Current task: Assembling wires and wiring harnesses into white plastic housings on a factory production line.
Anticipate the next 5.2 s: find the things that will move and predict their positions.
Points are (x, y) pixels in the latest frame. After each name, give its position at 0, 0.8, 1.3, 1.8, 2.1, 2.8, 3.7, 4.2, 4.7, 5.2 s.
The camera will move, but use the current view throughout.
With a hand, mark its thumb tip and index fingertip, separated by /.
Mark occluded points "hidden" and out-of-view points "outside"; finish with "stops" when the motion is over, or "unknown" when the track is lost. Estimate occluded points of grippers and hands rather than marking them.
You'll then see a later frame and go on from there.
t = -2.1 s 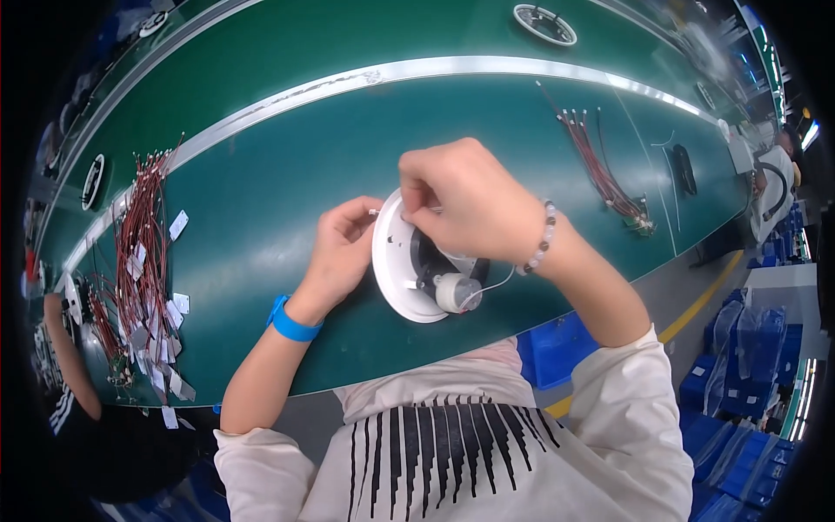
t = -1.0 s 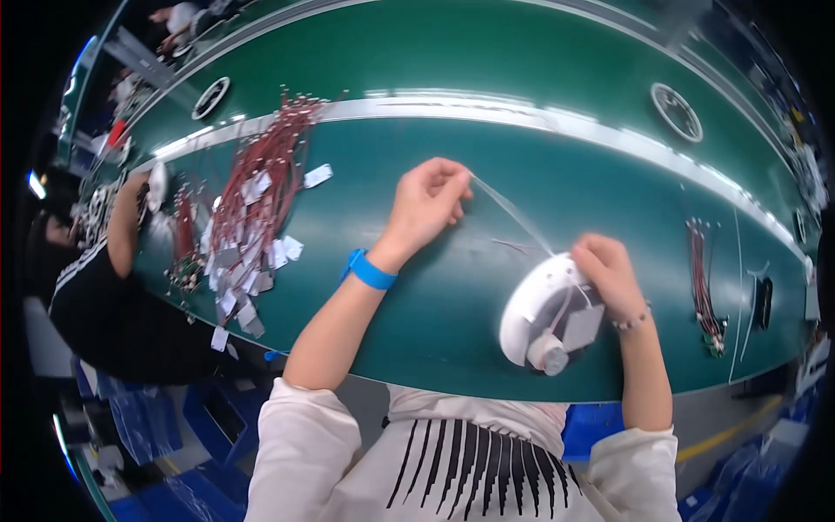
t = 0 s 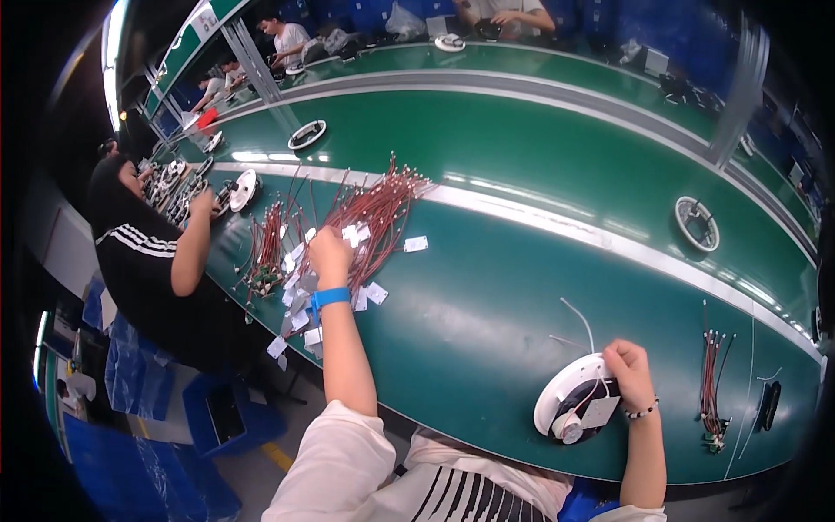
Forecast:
white round housing with motor: (578, 397) (580, 397) (580, 397) (580, 397) (580, 397) (580, 397) (580, 397) (597, 434) (557, 377) (575, 391)
red wire with white tab: hidden (360, 169) (504, 303) (504, 295) (615, 276) (622, 271) (727, 384) (731, 311) (729, 315) (620, 364)
red wire with green circuit board: hidden hidden (707, 395) (760, 401) (681, 314) (630, 262) (727, 414) (735, 329) (740, 335) (623, 367)
left hand: (342, 238)/(338, 234) (362, 164)/(376, 161) (510, 272)/(518, 278) (510, 267)/(519, 279) (613, 284)/(619, 301) (622, 276)/(625, 303) (613, 361)/(635, 352) (590, 386)/(588, 389) (516, 376)/(518, 385) (581, 333)/(592, 338)
right hand: (606, 349)/(606, 364) (630, 344)/(622, 342) (701, 399)/(705, 399) (764, 392)/(756, 395) (682, 323)/(671, 313) (640, 270)/(625, 262) unknown

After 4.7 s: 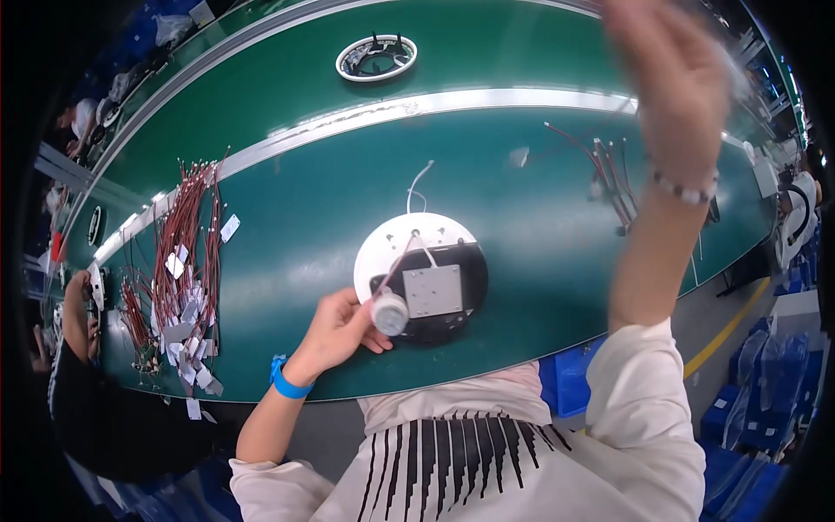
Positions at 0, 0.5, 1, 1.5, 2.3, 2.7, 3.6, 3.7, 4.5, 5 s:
white round housing with motor: (420, 279) (434, 290) (424, 288) (422, 288) (421, 282) (422, 279) (418, 284) (420, 281) (433, 282) (443, 269)
red wire with white tab: (581, 111) (469, 234) (453, 256) (442, 255) (434, 246) (428, 238) hidden hidden (465, 249) (377, 208)
red wire with green circuit board: (613, 130) (474, 235) (457, 257) (446, 255) (437, 247) (431, 240) hidden hidden (474, 257) (364, 204)
left hand: (378, 302)/(390, 307) (405, 224)/(429, 220) (400, 234)/(403, 254) (402, 236)/(417, 247) (404, 231)/(423, 227) (404, 225)/(415, 230) (405, 231)/(413, 220) (408, 232)/(415, 218) (394, 231)/(401, 218) (271, 188)/(270, 178)
right hand: (607, 33)/(596, 19) (489, 242)/(491, 236) (475, 265)/(477, 262) (466, 258)/(469, 257) (459, 245)/(459, 243) (444, 235)/(437, 225) (441, 238)/(433, 235) (445, 238)/(435, 235) (440, 218)/(434, 207) (468, 214)/(455, 216)

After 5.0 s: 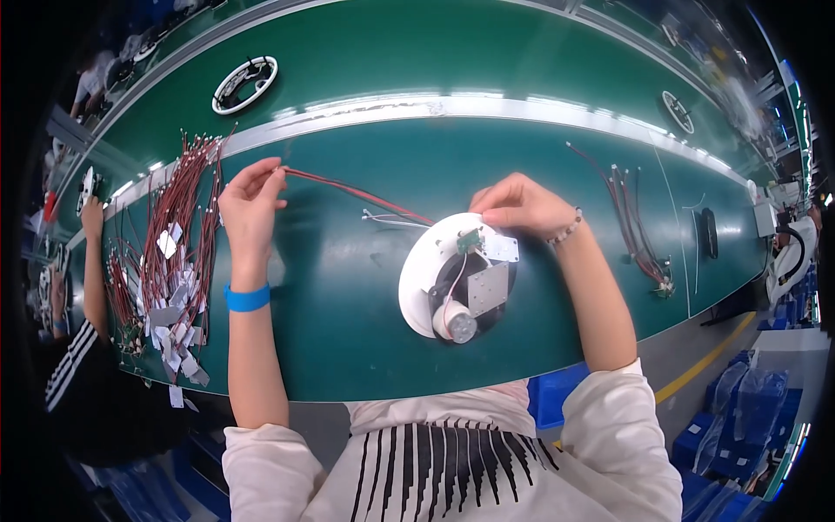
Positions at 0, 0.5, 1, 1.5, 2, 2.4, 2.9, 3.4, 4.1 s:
white round housing with motor: (458, 278) (454, 296) (330, 267) (124, 215) (115, 251) (121, 249) hidden hidden hidden
left hand: (279, 172)/(279, 161) (422, 238)/(431, 211) (333, 285)/(318, 259) (133, 226)/(124, 231) (154, 218)/(141, 219) (496, 261)/(499, 240) (447, 257)/(460, 239) (437, 265)/(453, 247) (437, 271)/(452, 250)
right hand: (485, 224)/(472, 223) (484, 232)/(476, 236) (487, 197)/(473, 215) (472, 208)/(464, 218) (465, 209)/(460, 220) (422, 236)/(431, 229) (419, 199)/(432, 194) (381, 246)/(382, 232) (379, 256)/(377, 240)

